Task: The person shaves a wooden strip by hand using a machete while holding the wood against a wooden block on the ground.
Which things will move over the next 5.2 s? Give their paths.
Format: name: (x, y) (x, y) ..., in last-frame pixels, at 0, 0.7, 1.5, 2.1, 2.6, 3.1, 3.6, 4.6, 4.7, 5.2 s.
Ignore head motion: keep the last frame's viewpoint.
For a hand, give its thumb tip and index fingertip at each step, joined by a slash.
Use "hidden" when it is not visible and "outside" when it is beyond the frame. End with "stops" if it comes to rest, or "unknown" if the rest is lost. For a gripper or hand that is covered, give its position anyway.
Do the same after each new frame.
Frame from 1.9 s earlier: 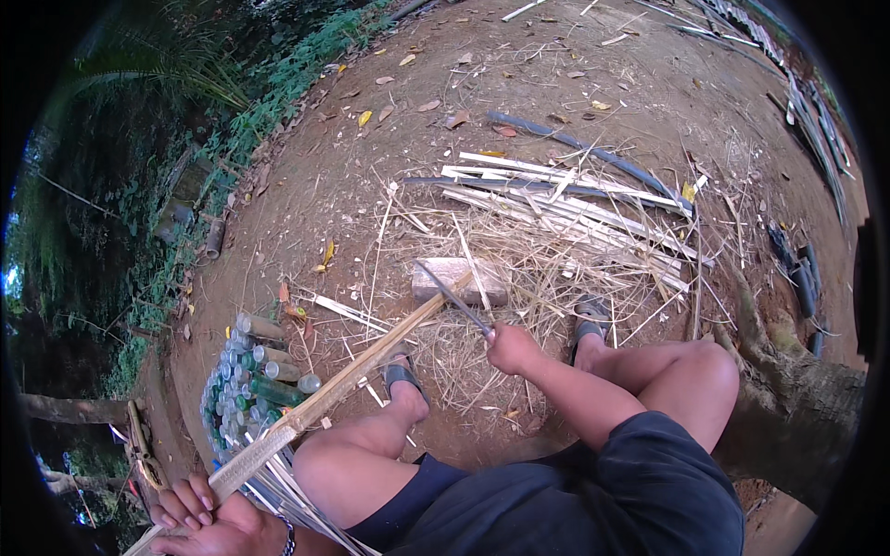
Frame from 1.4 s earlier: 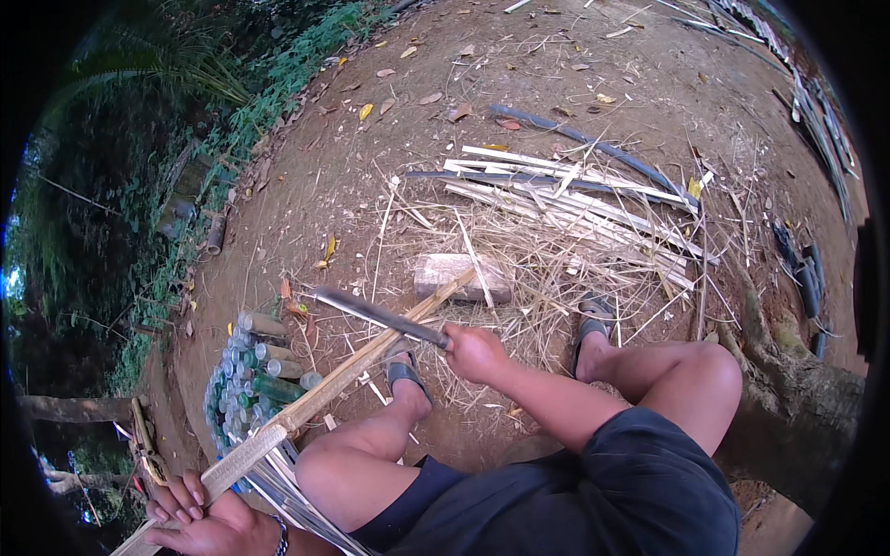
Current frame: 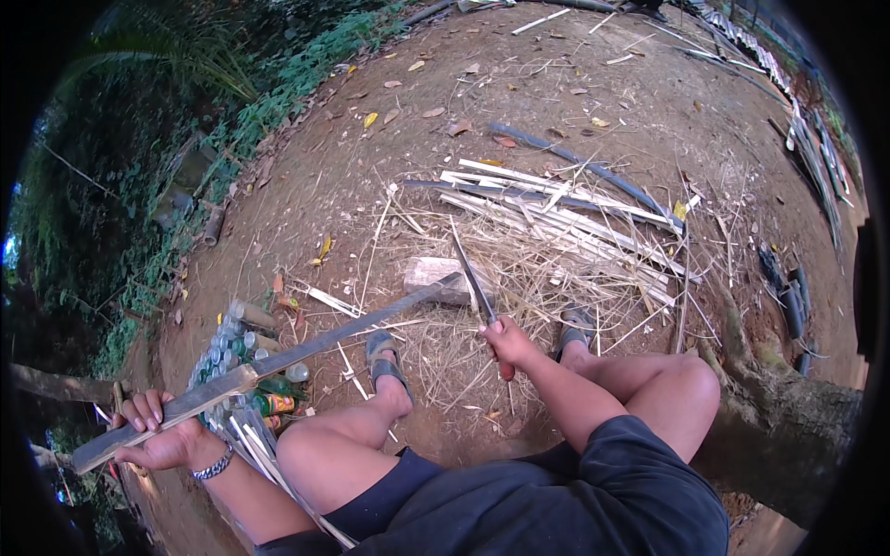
machete with a wooden handle: (481, 300) (444, 313) (442, 288) (423, 301) (408, 315) (488, 268) (524, 214) (414, 162) (358, 167) (486, 272)
long bamboo strip: (306, 349) (306, 343) (308, 340) (309, 342) (304, 351) (277, 366) (296, 338) (381, 206) (300, 268) (214, 360)
left hand: (118, 460)/(118, 413) (120, 407)/(139, 388) (119, 391)/(138, 381) (123, 389)/(140, 381) (137, 413)/(153, 402) (144, 467)/(147, 440) (171, 449)/(160, 413) (188, 254)/(197, 189) (173, 218)/(174, 156) (85, 300)/(101, 275)
right hand: (481, 330)/(489, 331) (450, 320)/(452, 333) (449, 306)/(448, 321) (443, 313)/(444, 329) (425, 329)/(432, 340) (457, 298)/(466, 296) (500, 213)/(489, 218) (374, 256)/(404, 216) (336, 277)/(365, 235) (496, 322)/(499, 307)

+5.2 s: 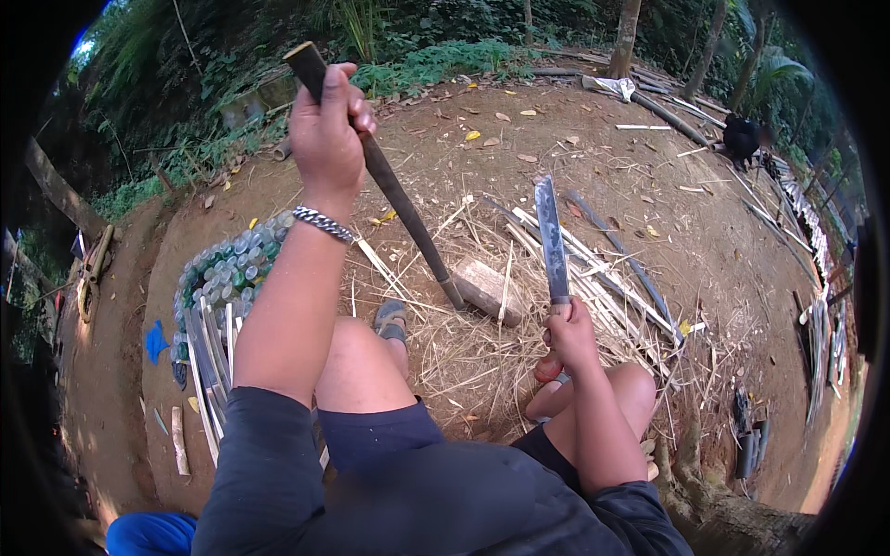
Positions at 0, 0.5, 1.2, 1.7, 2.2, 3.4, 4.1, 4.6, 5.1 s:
machete with a wooden handle: (558, 275) (578, 272) (413, 258) (399, 281) (389, 297) (497, 292) (516, 306) (526, 296) (485, 256)
long bamboo strip: (396, 197) (377, 192) (392, 233) (396, 268) (394, 283) (384, 259) (380, 256) (355, 223) (386, 237)
left hand: (330, 73)/(351, 74) (179, 66)/(202, 55) (136, 215)/(199, 164) (132, 298)/(189, 257) (133, 338)/(184, 295) (121, 241)/(161, 233) (116, 218)/(155, 208) (137, 200)/(184, 154) (151, 219)/(208, 188)
right hand: (549, 314)/(554, 305) (556, 305)/(569, 291) (438, 330)/(449, 305) (440, 348)/(446, 331) (443, 348)/(449, 338) (504, 314)/(506, 312) (512, 321)/(514, 327) (509, 315)/(514, 320) (477, 323)/(486, 315)

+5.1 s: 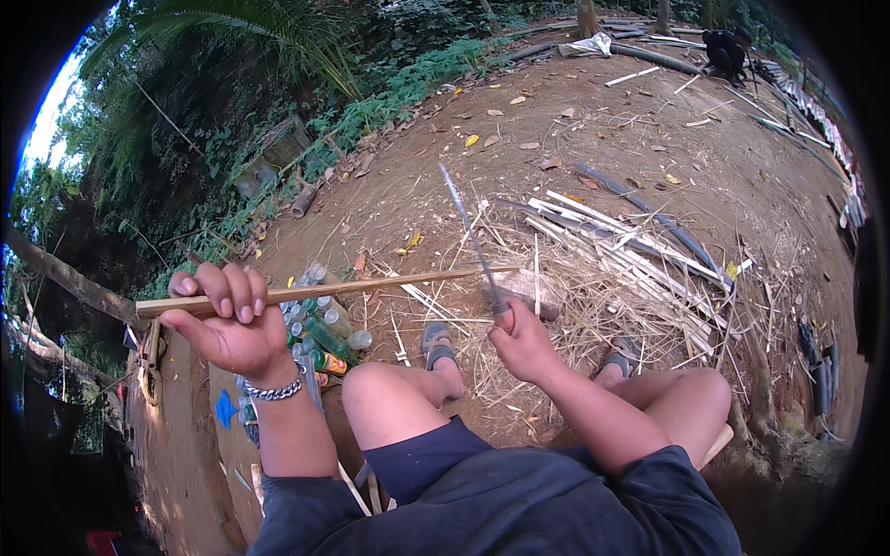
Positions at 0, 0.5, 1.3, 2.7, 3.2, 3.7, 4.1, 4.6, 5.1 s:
machete with a wooden handle: (484, 264) (456, 295) (518, 291) (421, 296) (426, 295) (505, 294) (445, 283) (462, 285) (526, 300)
long bamboo strip: (348, 286) (380, 324) (404, 286) (397, 267) (399, 263) (389, 272) (400, 272) (407, 263) (408, 261)
left hand: (161, 325)/(195, 291) (181, 401)/(231, 368) (170, 348)/(216, 328) (164, 282)/(184, 287) (161, 262)/(181, 272) (120, 238)/(136, 251) (142, 234)/(168, 242) (171, 199)/(170, 217) (155, 206)/(173, 220)
right hand: (492, 331)/(501, 321) (475, 352)/(480, 342) (526, 328)/(528, 321) (476, 322)/(477, 313) (484, 323)/(486, 314) (522, 320)/(527, 322) (489, 319)/(492, 311) (509, 317)/(511, 313) (545, 328)/(548, 326)

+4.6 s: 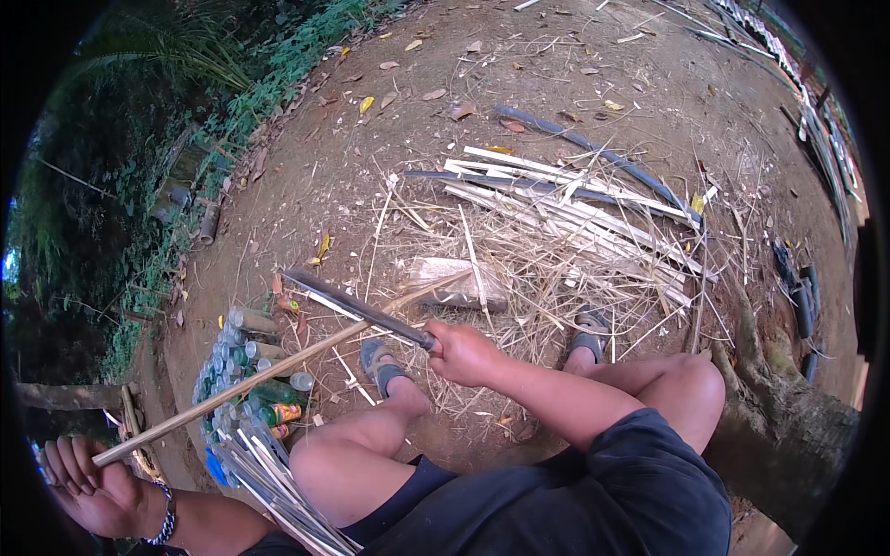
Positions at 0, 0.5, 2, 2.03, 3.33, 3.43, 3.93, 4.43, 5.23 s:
machete with a wooden handle: (384, 321) (468, 302) (490, 302) (489, 302) (380, 421) (347, 443) (319, 457) (447, 337) (347, 356)
long bamboo strip: (296, 360) (297, 353) (256, 412) (255, 415) (308, 522) (302, 527) (297, 503) (299, 481) (285, 378)
right hand: (452, 347)/(453, 338) (498, 333)/(502, 326) (485, 348)/(489, 344) (484, 349)/(488, 345) (436, 461)/(437, 449) (419, 484)/(419, 470) (401, 467)/(405, 449) (457, 387)/(459, 378) (422, 360)/(425, 352)

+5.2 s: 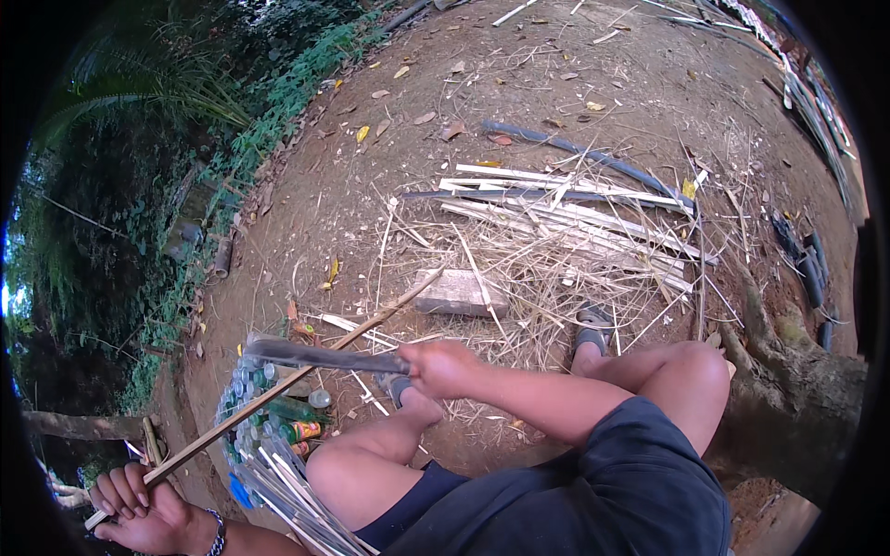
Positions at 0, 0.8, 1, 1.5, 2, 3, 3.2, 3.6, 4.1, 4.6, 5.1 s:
machete with a wooden handle: (355, 361) (480, 284) (486, 296) (319, 464) (311, 521) (350, 421) (401, 358) (382, 376) (450, 306) (475, 294) (484, 307)
long bamboo strip: (295, 377) (287, 345) (277, 354) (310, 438) (315, 482) (310, 484) (300, 478) (284, 446) (290, 385) (290, 363) (246, 394)
right hand: (423, 361)/(426, 354) (485, 312)/(491, 315) (483, 319)/(491, 324) (398, 452)/(392, 440) (389, 521)/(382, 510) (422, 441)/(423, 427) (445, 397)/(447, 389) (453, 382)/(456, 372) (472, 336)/(474, 330) (491, 326)/(493, 326) (473, 341)/(477, 335)

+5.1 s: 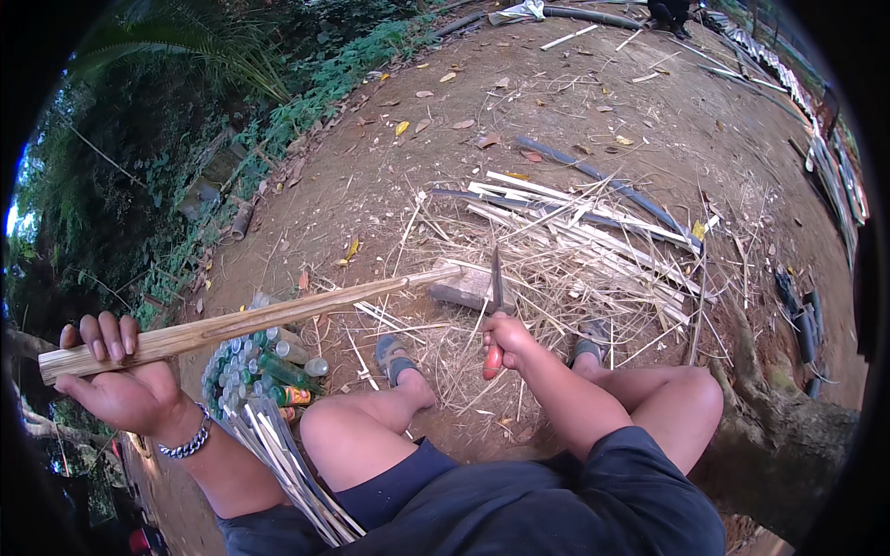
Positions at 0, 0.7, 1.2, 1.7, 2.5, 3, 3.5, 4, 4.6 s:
machete with a wooden handle: (498, 299) (407, 337) (396, 345) (365, 360) (348, 383) (446, 316) (447, 307) (417, 306) (483, 300)
long bamboo strip: (278, 314) (297, 441) (306, 425) (315, 399) (321, 400) (323, 398) (324, 370) (327, 353) (320, 348)
left hand: (58, 390)/(78, 341) outside/(167, 512) outside/(170, 518) (145, 550)/(162, 511) outside/(173, 523) (147, 551)/(168, 516) (126, 526)/(152, 495) (96, 487)/(128, 461) (103, 483)/(123, 454)
right hand: (482, 328)/(487, 324) (431, 390)/(435, 376) (435, 396)/(435, 382) (432, 398)/(434, 384) (426, 398)/(427, 384) (459, 360)/(463, 348) (459, 345)/(464, 341) (458, 331)/(460, 327) (481, 329)/(485, 331)

